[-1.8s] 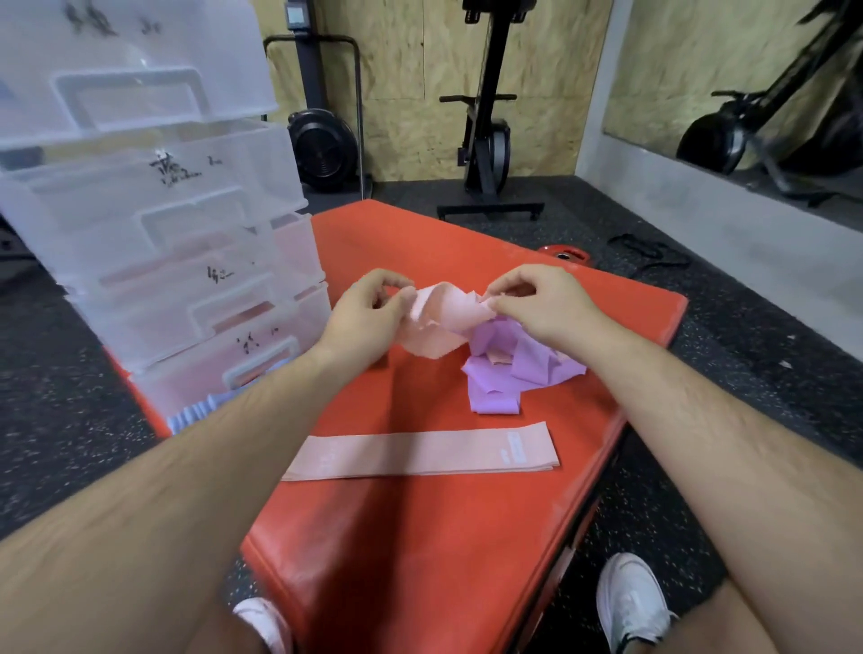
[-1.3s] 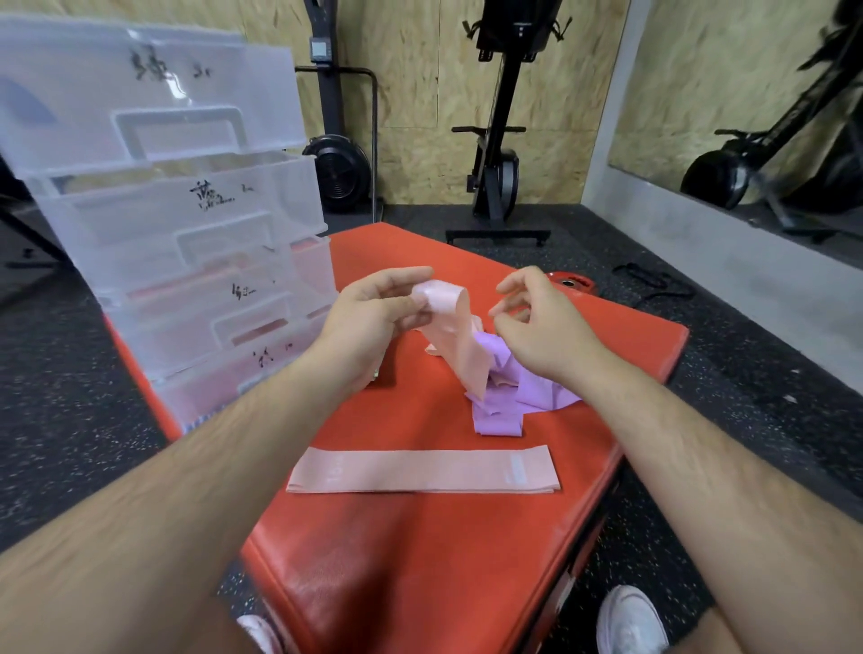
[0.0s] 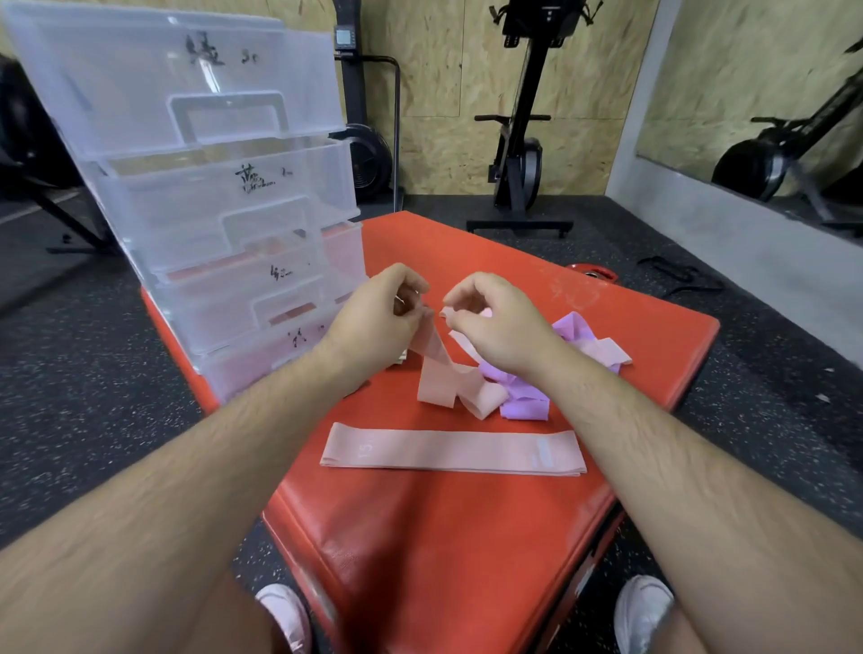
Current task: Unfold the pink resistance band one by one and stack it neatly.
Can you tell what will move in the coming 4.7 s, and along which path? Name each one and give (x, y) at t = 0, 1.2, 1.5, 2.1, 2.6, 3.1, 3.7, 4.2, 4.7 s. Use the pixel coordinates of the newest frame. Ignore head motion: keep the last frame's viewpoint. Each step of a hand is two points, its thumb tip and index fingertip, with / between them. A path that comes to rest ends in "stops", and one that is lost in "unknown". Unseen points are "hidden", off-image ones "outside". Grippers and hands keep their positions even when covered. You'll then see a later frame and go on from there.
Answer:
pink resistance band: (442, 369) (447, 359) (462, 418) (456, 452) stops
pink resistance band: hidden (476, 328) (476, 328) (476, 328) (476, 328) (475, 319) (461, 275) (477, 348) (482, 356)
left hand: (421, 306)/(427, 293) (334, 308)/(334, 308) (352, 389)/(344, 389) (350, 428)/(357, 424) (407, 400)/(407, 398) (471, 356)/(470, 333) (458, 291)/(443, 244) (464, 272)/(454, 285) (465, 277)/(454, 291)
right hand: (454, 315)/(443, 305) (548, 389)/(545, 382) (577, 425)/(565, 402) (564, 457)/(554, 450) (521, 390)/(524, 409) (481, 353)/(479, 351) (495, 266)/(478, 232) (480, 289)/(472, 289) (476, 292)/(467, 305)

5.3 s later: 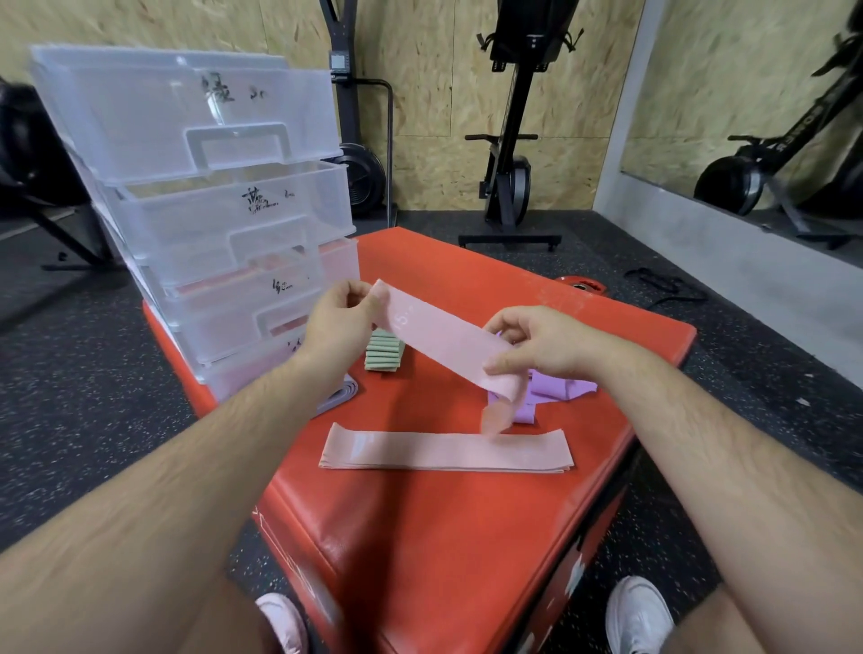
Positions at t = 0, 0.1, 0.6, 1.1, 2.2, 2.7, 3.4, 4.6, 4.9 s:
pink resistance band: (452, 344) (465, 358) (455, 413) (451, 438) (444, 451) (458, 447) stops
pink resistance band: (584, 359) (584, 359) (584, 359) (584, 359) (584, 359) (577, 357) (564, 320) (451, 328) (446, 339)
tangle of purple resistance bands: (542, 391) (542, 391) (542, 391) (542, 391) (542, 391) (543, 367) (549, 361) (528, 381) (528, 381)
left hand: (382, 282)/(378, 300) (360, 289)/(357, 305) (344, 377)/(338, 386) (348, 408)/(339, 417) (335, 428)/(334, 429) (507, 367)/(506, 365) (511, 362)/(513, 353) (423, 299)/(425, 286) (383, 305)/(385, 290)
right hand: (484, 370)/(480, 346) (507, 379)/(501, 355) (545, 387)/(549, 397) (539, 411)/(552, 423) (544, 447)/(545, 443) (587, 387)/(574, 388) (588, 320)/(576, 314) (452, 336)/(458, 330) (498, 372)/(507, 371)

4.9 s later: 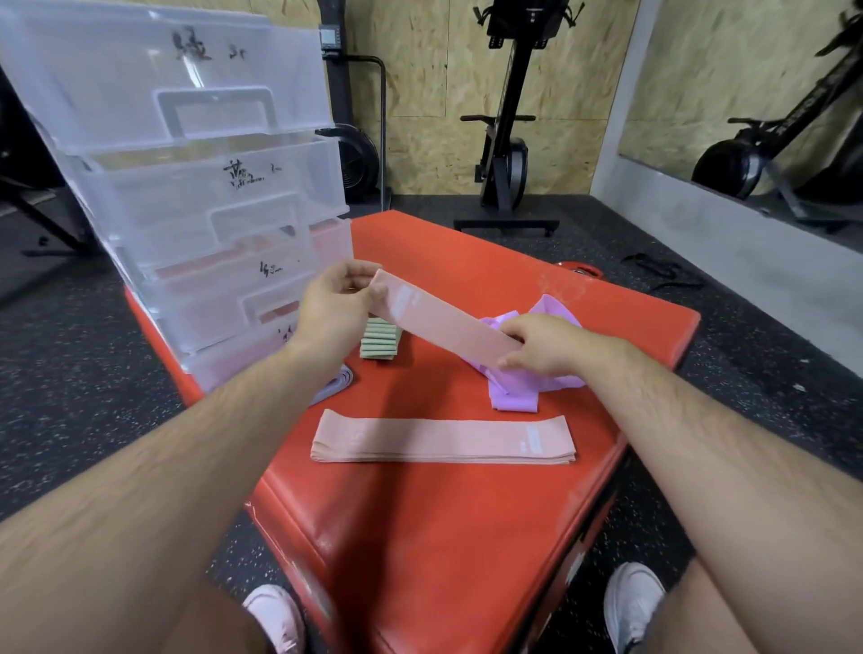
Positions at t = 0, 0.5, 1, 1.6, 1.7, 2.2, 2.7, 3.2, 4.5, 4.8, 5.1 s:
pink resistance band: (445, 325) (451, 338) (443, 434) (443, 443) (451, 444) hidden hidden hidden hidden hidden hidden
stack of pink resistance bands: (442, 441) (442, 441) (442, 441) (442, 441) (442, 441) (459, 436) (462, 437) (473, 443) (415, 436) (415, 431) (426, 396)
left hand: (378, 289)/(381, 273) (330, 333)/(337, 309) (330, 417)/(331, 408) (330, 423)/(340, 426) (355, 426)/(366, 426) (436, 456)/(443, 448) (430, 454)/(438, 446) (438, 457)/(441, 444) (369, 426)/(367, 419) (387, 420)/(399, 378) (444, 375)/(430, 374)
right hand: (499, 360)/(509, 359) (554, 332)/(546, 321) (545, 425)/(540, 419) (553, 437)/(543, 437) (556, 432)/(550, 422) (559, 447)/(566, 440) (563, 437)/(566, 428) (532, 405)/(530, 399) (470, 425)/(473, 426) (451, 411)/(459, 413) (458, 355)/(462, 317)

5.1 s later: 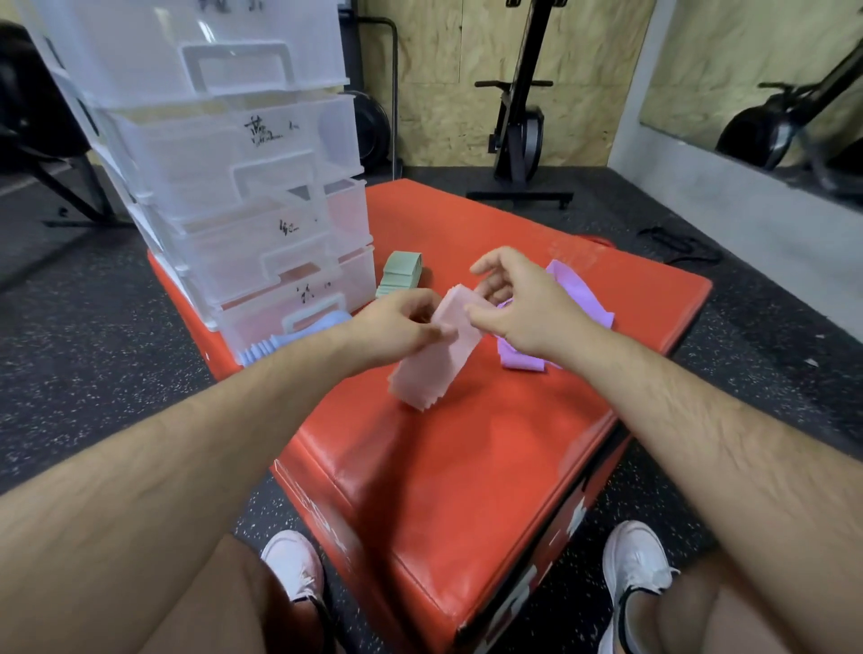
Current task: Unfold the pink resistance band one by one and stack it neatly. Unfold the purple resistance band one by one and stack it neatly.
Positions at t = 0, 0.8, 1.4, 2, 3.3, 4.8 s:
stack of pink resistance bands: (438, 349) (467, 292) (451, 282) (437, 272) (462, 312) (462, 312)
purple resistance band: hidden hidden hidden hidden (524, 313) (556, 271)
left hand: (456, 330)/(442, 329) (457, 284)/(455, 283) (432, 294)/(443, 294) (432, 286)/(431, 280) (515, 328)/(514, 314) (539, 240)/(545, 245)
right hand: (469, 310)/(473, 274) (469, 300)/(465, 303) (437, 301)/(438, 295) (433, 305)/(425, 285) (525, 320)/(518, 303) (610, 250)/(591, 238)

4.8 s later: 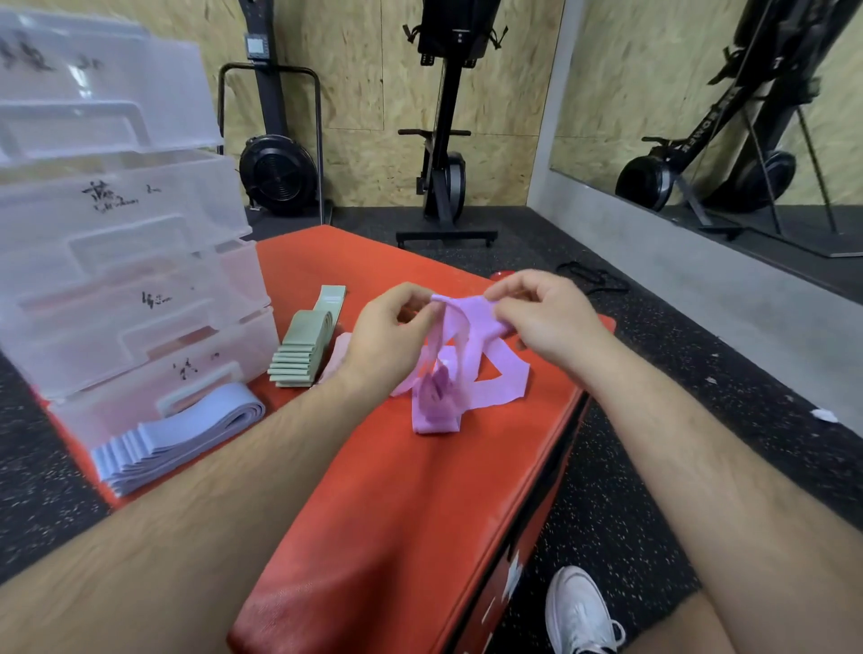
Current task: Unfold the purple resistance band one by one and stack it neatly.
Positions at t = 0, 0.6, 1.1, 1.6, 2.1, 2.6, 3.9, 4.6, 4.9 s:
purple resistance band: (456, 334) (432, 347) (414, 351) (410, 369) (409, 361) (413, 373) (389, 344) (389, 352) (388, 354)
tangle of purple resistance bands: (483, 378) (483, 378) (483, 378) (483, 378) (483, 378) (483, 378) (462, 359) (475, 355) (449, 381)
left hand: (436, 303)/(443, 309) (412, 274)/(416, 267) (408, 303)/(409, 302) (412, 324)/(410, 317) (409, 309)/(412, 289) (405, 332)/(402, 331) (389, 355)/(374, 300) (386, 339)/(377, 292) (379, 312)/(383, 306)
right hand: (506, 312)/(487, 300) (437, 327)/(468, 262) (426, 351)/(435, 286) (428, 305)/(453, 261) (425, 329)/(433, 279) (440, 330)/(455, 291) (476, 306)/(460, 301) (495, 305)/(486, 298) (451, 313)/(440, 294)

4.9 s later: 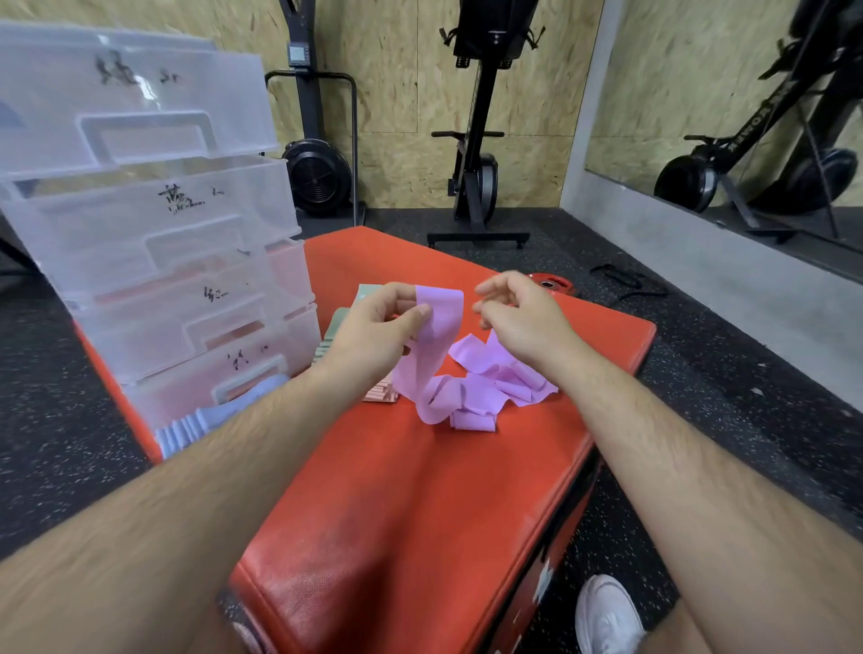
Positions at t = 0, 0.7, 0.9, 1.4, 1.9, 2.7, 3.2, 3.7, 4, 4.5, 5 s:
purple resistance band: (429, 351) (434, 335) (415, 331) (416, 359) (404, 368) (388, 394) (405, 403) (415, 461) (419, 457) (431, 458) (431, 458)
left hand: (421, 310)/(425, 304) (433, 292)/(429, 294) (415, 275)/(425, 273) (405, 274)/(371, 243) (390, 272)/(396, 272) (366, 288)/(369, 269) (285, 341)/(300, 334) (301, 438)/(315, 428) (311, 450)/(309, 448) (339, 430)/(341, 438) (459, 389)/(457, 377)
right hand: (491, 312)/(480, 294) (449, 233)/(470, 227) (428, 283)/(440, 244) (426, 287)/(420, 234) (422, 282)/(423, 246) (373, 344)/(372, 339) (471, 420)/(486, 414) (513, 458)/(510, 438) (530, 453)/(521, 450) (518, 420)/(511, 419) (488, 391)/(492, 396)

